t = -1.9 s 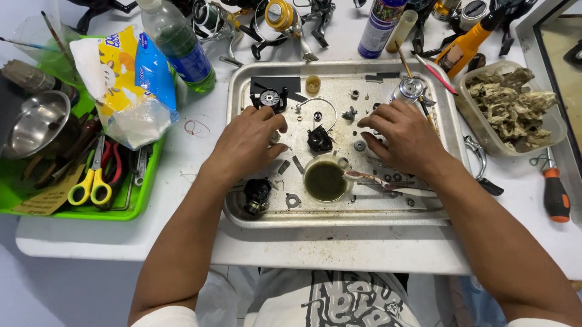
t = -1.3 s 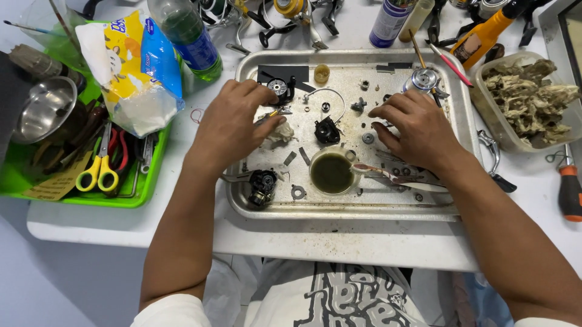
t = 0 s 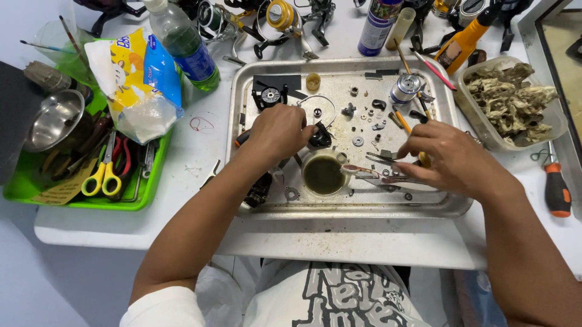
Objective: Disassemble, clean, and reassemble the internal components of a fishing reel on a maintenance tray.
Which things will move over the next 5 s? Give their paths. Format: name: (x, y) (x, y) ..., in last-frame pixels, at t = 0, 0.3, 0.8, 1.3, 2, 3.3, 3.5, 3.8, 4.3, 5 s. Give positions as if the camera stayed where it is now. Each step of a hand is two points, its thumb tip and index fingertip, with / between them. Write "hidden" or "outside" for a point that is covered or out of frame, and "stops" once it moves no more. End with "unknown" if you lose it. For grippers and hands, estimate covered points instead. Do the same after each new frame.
black reel rotor: (270, 95) (270, 95) (270, 95) (277, 91) (319, 145) (315, 144) (313, 139) (288, 113) (292, 117) (284, 112)
red and white toothbrush: (386, 178) (385, 178) (385, 177) (387, 173) (390, 151) (381, 147) stops
left hand: (315, 129)/(294, 137) (312, 129)/(301, 131) (266, 101)/(258, 81) (268, 99)/(266, 88) (311, 162)/(323, 131) (304, 160)/(321, 132) (305, 155)/(318, 127) (283, 131)/(288, 100) (287, 136)/(291, 103) (283, 129)/(285, 95)
right hand: (395, 170)/(401, 159) (394, 193)/(395, 173) (393, 187)/(395, 173) (391, 185)/(389, 177) (398, 164)/(397, 155) (394, 161)/(390, 151) stops

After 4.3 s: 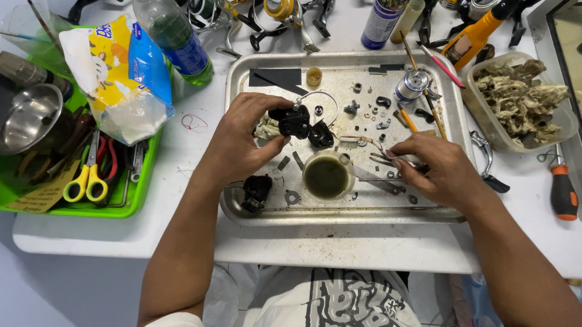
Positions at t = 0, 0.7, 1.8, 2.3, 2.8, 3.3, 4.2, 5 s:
black reel rotor: (292, 121) (283, 114) (306, 142) (304, 137) (315, 143) (323, 152) (306, 126) (305, 128)
red and white toothbrush: (382, 150) (380, 151) (378, 160) (375, 160) (374, 162) (374, 164) (382, 168) (385, 188)
left hand: (285, 138)/(289, 104) (281, 131)/(283, 94) (297, 149)/(310, 128) (299, 153)/(303, 105) (322, 157)/(322, 114) (313, 156)/(328, 139) (311, 140)/(304, 108) (311, 141)/(304, 110)
right hand: (394, 164)/(391, 151) (393, 165)/(389, 152) (390, 169)/(384, 161) (388, 171)/(384, 163) (388, 172)/(383, 164) (387, 172)/(384, 165) (391, 178)/(389, 170) (389, 199)/(389, 190)

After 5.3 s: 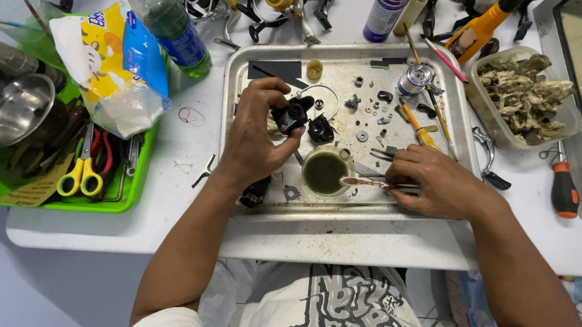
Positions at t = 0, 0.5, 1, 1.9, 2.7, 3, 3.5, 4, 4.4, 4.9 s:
black reel rotor: (292, 114) (252, 85) (258, 75) (256, 81) stops
red and white toothbrush: (385, 185) (385, 184) (390, 185) (390, 185) (390, 185) (390, 185) (389, 185) (388, 185) (386, 179) (370, 171)
small black ring-shaped part: hidden hidden hidden (351, 136) (343, 162) hidden hidden hidden hidden (327, 165)
left hand: (299, 128)/(285, 103) (264, 98)/(243, 52) (256, 90)/(261, 61) (304, 121)/(301, 98) (338, 169)/(339, 138) (333, 175)/(335, 159) (338, 173)/(330, 167) (336, 177)/(326, 167) (337, 177)/(323, 169) (324, 174)/(329, 160)
right hand: (387, 194)/(389, 185) (387, 196)/(387, 179) (369, 153)/(365, 139) (354, 146)/(356, 131) (344, 174)/(348, 151) (382, 162)/(384, 155) (396, 198)/(396, 182) (394, 195)/(397, 181) (396, 195)/(396, 180) (393, 177)/(379, 163)

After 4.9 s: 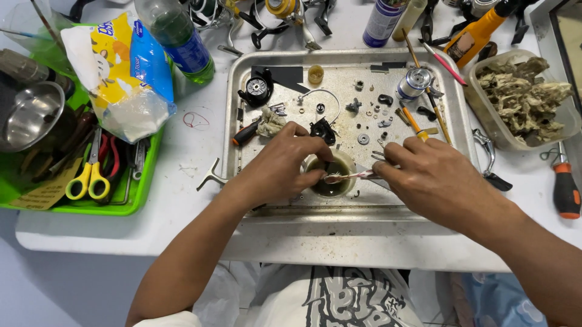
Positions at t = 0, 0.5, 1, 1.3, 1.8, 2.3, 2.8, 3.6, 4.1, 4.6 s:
red and white toothbrush: (370, 174) (371, 167) (376, 162) (372, 163) (370, 167) (373, 161) (374, 163) (375, 164) (373, 161) (370, 157)
right hand: (392, 180)/(378, 167) (389, 173)/(376, 160) (389, 165)/(379, 156) (386, 166)/(377, 159) (385, 178)/(373, 168) (385, 160)/(376, 157) (385, 163)/(377, 160) (390, 167)/(377, 160) (386, 163)/(376, 158) (388, 152)/(375, 150)

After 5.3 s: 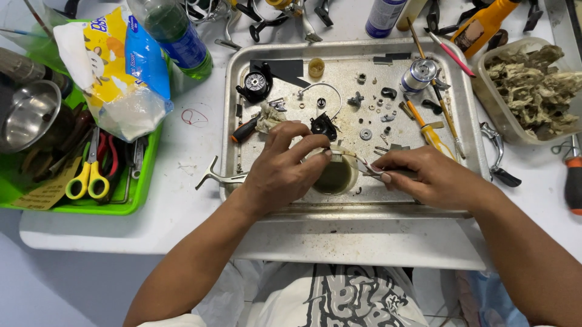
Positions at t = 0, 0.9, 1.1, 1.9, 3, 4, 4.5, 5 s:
red and white toothbrush: (370, 167) (373, 160) (374, 155) (387, 156) (372, 165) (364, 164) (373, 160) (370, 162)
small black ring-shaped part: (327, 151) (327, 165) (328, 166) (328, 161) (321, 166) stops
left hand: (328, 161)/(325, 156) (327, 173)/(322, 167) (327, 176)/(327, 165) (327, 166)/(335, 152) (316, 173)/(332, 138) (322, 177)/(334, 137) stops
right hand: (385, 177)/(373, 170) (385, 151)/(388, 151) (393, 149)/(383, 142) (406, 168)/(396, 159) (391, 175)/(389, 161) (386, 172)/(376, 160) (394, 168)/(383, 158) (388, 170)/(378, 161)

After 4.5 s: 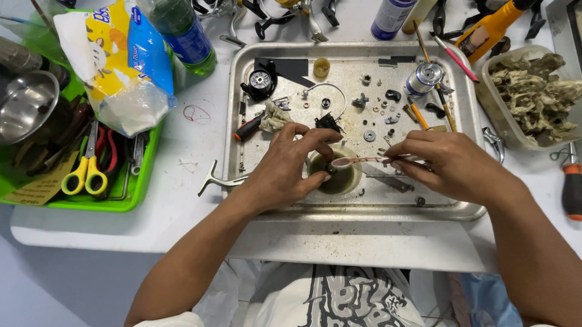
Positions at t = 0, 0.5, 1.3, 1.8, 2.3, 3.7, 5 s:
left hand: (326, 178)/(339, 136) (325, 176)/(339, 137) (326, 175)/(339, 137) (327, 174)/(338, 138) (324, 172)/(336, 138) (326, 161)/(325, 152) (326, 168)/(326, 158)
right hand: (398, 169)/(387, 158) (392, 171)/(382, 161) (392, 166)/(380, 155) (397, 166)/(384, 153) (395, 166)/(384, 155) (397, 168)/(386, 157) (378, 165)/(373, 160)

